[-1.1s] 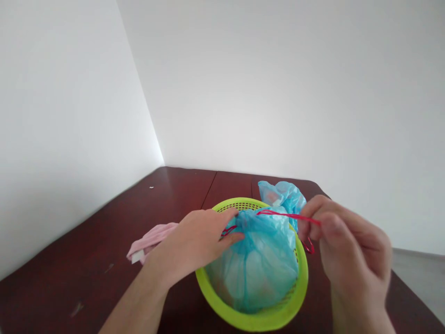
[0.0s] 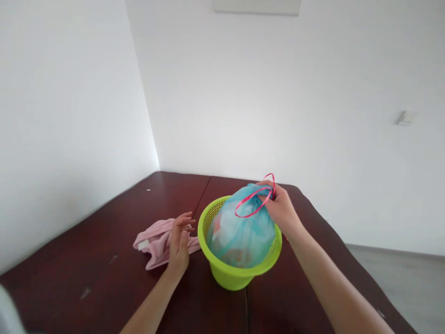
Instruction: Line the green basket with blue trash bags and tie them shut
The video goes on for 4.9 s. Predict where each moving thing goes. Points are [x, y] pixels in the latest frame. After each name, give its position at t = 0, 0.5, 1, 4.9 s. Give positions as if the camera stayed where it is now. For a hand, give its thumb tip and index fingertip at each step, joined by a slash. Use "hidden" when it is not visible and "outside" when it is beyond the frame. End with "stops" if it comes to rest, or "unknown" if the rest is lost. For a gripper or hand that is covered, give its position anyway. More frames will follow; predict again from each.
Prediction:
blue drawstring trash bag: [242, 230] [244, 171] [219, 191] [230, 190]
pink cloth: [159, 241] [159, 241] [159, 241] [251, 250]
left hand: [185, 228]/[190, 220] [204, 237]/[212, 227] [202, 233]/[211, 231] [217, 275]/[211, 226]
right hand: [257, 195]/[255, 190] [260, 142]/[262, 131] [224, 181]/[225, 177] [240, 239]/[234, 241]

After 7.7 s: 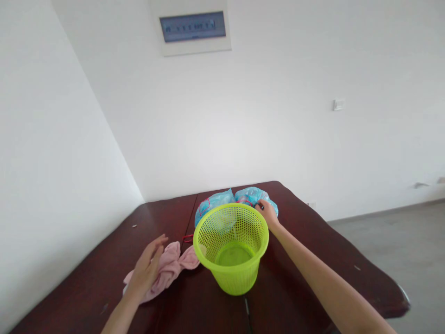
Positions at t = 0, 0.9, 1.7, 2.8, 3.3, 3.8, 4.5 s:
blue drawstring trash bag: [253, 198] [228, 197] [228, 194] [232, 193] [226, 195] [225, 198] [237, 194]
pink cloth: [165, 268] [159, 253] stops
left hand: [165, 244]/[167, 238] [227, 193]/[227, 192] [195, 183]/[195, 190] [198, 188]/[202, 175] [207, 179]/[193, 169] [223, 195]/[202, 171] [210, 200]/[207, 184]

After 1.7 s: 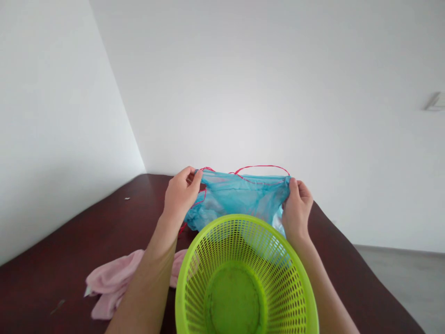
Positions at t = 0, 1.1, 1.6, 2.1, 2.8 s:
blue drawstring trash bag: [245, 197] [253, 200] [242, 200] [240, 204] [262, 206]
left hand: [202, 172]/[200, 181] [206, 180]/[215, 163] [222, 172]/[203, 151] [240, 200]/[216, 156] [219, 205]/[219, 178]
right hand: [293, 177]/[290, 191] [312, 181]/[307, 187] [269, 197]/[269, 187] [255, 207]/[260, 211] [302, 178]/[303, 190]

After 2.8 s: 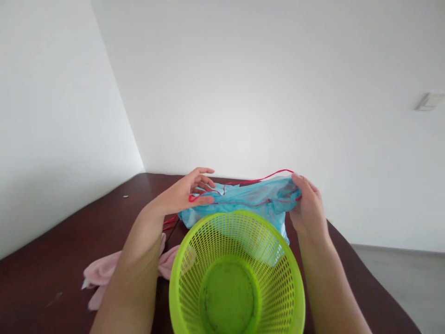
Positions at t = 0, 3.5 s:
blue drawstring trash bag: [254, 199] [267, 214]
right hand: [292, 174]/[293, 185] [307, 226]/[301, 236]

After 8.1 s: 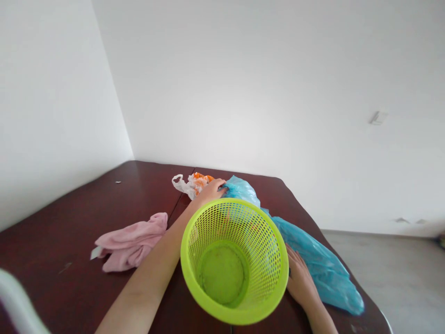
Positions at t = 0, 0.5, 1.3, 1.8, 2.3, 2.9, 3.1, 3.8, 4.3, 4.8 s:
blue drawstring trash bag: [235, 190] [229, 190] [236, 183] [259, 182] [259, 182] [254, 181] [255, 180] [256, 178] [251, 182] [260, 178]
white and orange plastic bag: [197, 185] [197, 185] [202, 187] [203, 198] [197, 185] stops
right hand: [279, 262]/[274, 246] [292, 252]/[284, 236] [249, 176]/[249, 181] [259, 173]/[257, 179] [251, 178]/[251, 181] [251, 179]/[252, 183] [262, 175]/[262, 178] [258, 174]/[261, 180] [245, 183]/[246, 184] [268, 170]/[268, 176]

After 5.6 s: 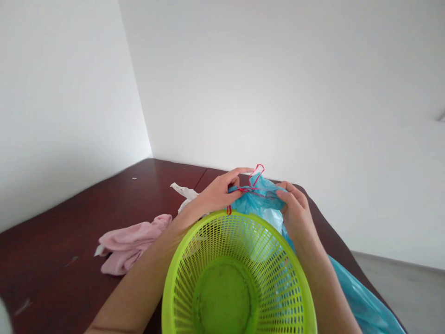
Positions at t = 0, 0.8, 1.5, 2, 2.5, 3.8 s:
left hand: [246, 192]/[254, 172] [249, 200]/[246, 193] [247, 186]/[242, 189] [244, 188]/[223, 193] [232, 165]/[228, 177] [213, 167]/[226, 175]
right hand: [274, 189]/[279, 197] [302, 179]/[303, 194] [276, 189]/[279, 182] [301, 180]/[300, 187] unknown

